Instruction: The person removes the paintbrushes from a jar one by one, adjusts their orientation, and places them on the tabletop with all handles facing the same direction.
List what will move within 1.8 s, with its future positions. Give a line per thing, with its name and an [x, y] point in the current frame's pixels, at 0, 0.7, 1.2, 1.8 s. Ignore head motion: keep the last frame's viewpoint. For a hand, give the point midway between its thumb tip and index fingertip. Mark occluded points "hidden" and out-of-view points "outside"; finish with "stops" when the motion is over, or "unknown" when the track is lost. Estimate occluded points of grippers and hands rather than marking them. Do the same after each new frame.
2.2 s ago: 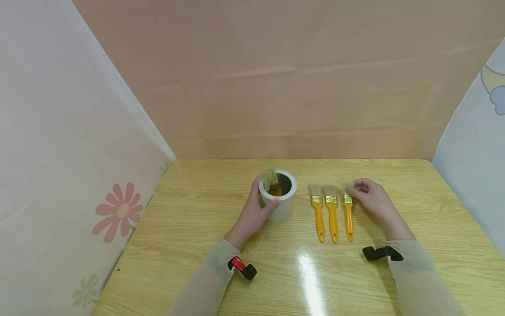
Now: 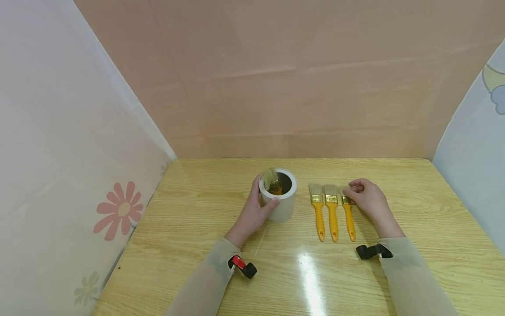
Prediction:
right hand: [353, 189] [356, 183] [350, 172] [333, 168]

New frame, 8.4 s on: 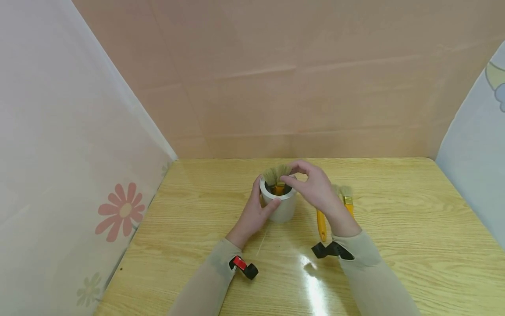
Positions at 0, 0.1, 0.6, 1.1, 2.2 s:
yellow-handled paintbrush: [280, 183] [281, 183] [285, 176] [294, 172] [340, 175]
right hand: [287, 176] [288, 174] [294, 165] [308, 158] [357, 155]

